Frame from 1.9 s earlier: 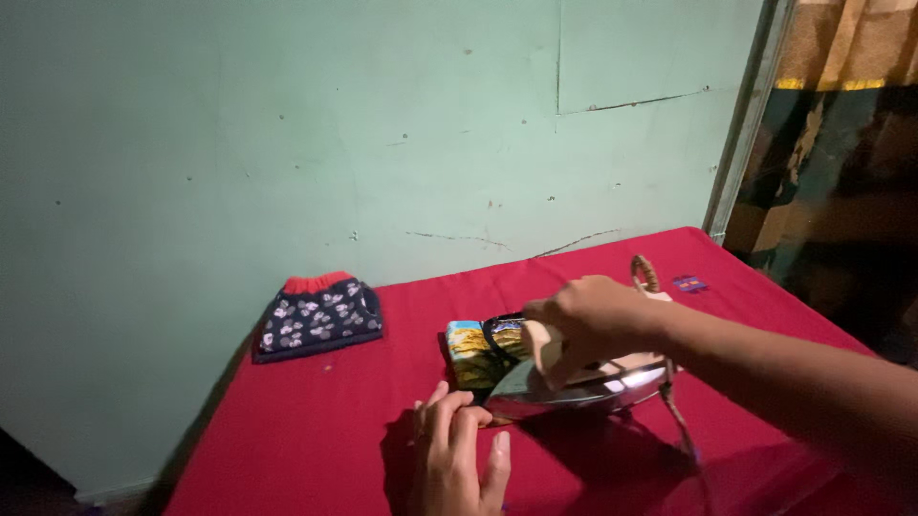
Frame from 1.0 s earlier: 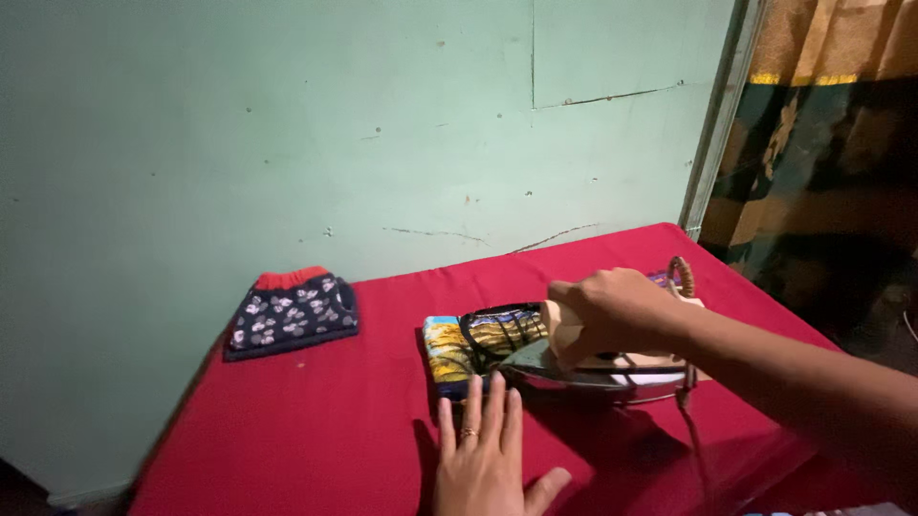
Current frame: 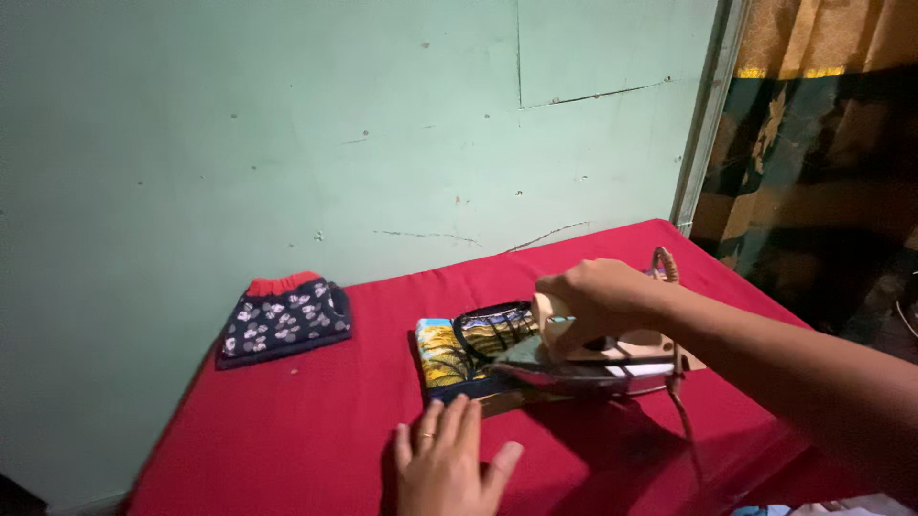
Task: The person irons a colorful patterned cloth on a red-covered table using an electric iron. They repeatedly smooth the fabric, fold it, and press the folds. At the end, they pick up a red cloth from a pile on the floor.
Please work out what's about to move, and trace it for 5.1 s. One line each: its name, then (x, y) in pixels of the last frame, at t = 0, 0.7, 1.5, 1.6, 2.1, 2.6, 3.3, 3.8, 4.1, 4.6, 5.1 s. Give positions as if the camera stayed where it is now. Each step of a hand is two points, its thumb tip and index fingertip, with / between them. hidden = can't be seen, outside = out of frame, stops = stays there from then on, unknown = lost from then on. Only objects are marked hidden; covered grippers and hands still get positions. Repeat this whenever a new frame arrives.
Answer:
cream electric iron: (602, 348) (501, 372) (523, 343) (515, 334) (545, 309) (639, 214) (617, 207) (623, 201) stops
folded colorful patterned cloth: (505, 357) (505, 357) (505, 357) (505, 357) (505, 357) (505, 357) (505, 357) (505, 357) (520, 359) (519, 363) (420, 382)
left hand: (512, 448)/(469, 399) (420, 413)/(407, 381) (505, 464)/(462, 410) (506, 463)/(462, 410) (496, 463)/(458, 410) (484, 437)/(445, 392) (488, 440)/(448, 394) (444, 384)/(435, 378) (452, 348)/(447, 367) (469, 360)/(436, 317) (361, 373)/(356, 343)
right hand: (557, 361)/(553, 307) (460, 404)/(449, 344) (472, 351)/(477, 301) (469, 343)/(474, 293) (492, 288)/(512, 255) (657, 167)/(664, 174) (637, 185)/(644, 191) (619, 275)/(627, 281) (571, 327)/(599, 335) (567, 333)/(569, 299) (480, 346)/(464, 324)

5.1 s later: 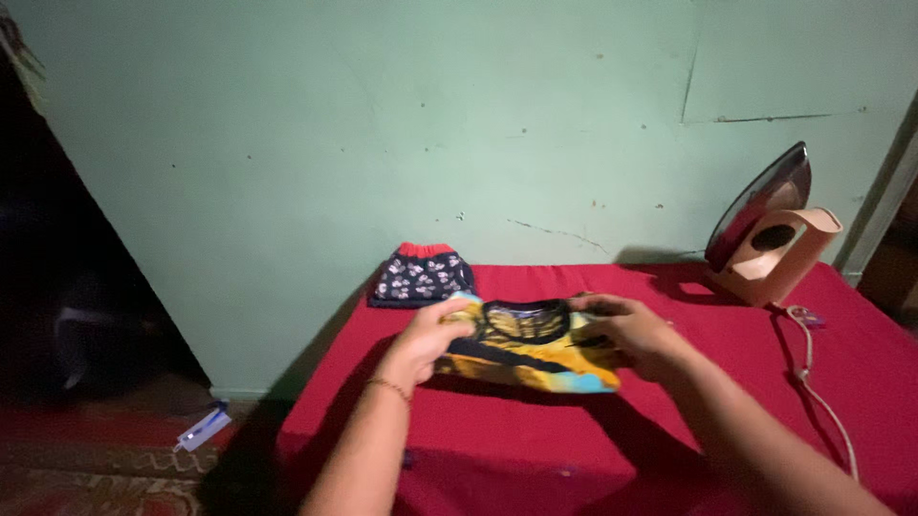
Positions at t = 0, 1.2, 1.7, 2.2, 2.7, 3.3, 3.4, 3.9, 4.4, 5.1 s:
folded colorful patterned cloth: (525, 344) (429, 334) (539, 338) hidden hidden hidden hidden hidden hidden hidden
left hand: (471, 329)/(471, 304) (455, 332)/(444, 292) (785, 502)/(799, 440) outside outside outside outside outside outside outside
right hand: (584, 332)/(572, 309) (529, 352)/(530, 331) (834, 494)/(824, 462) outside outside outside outside outside outside outside

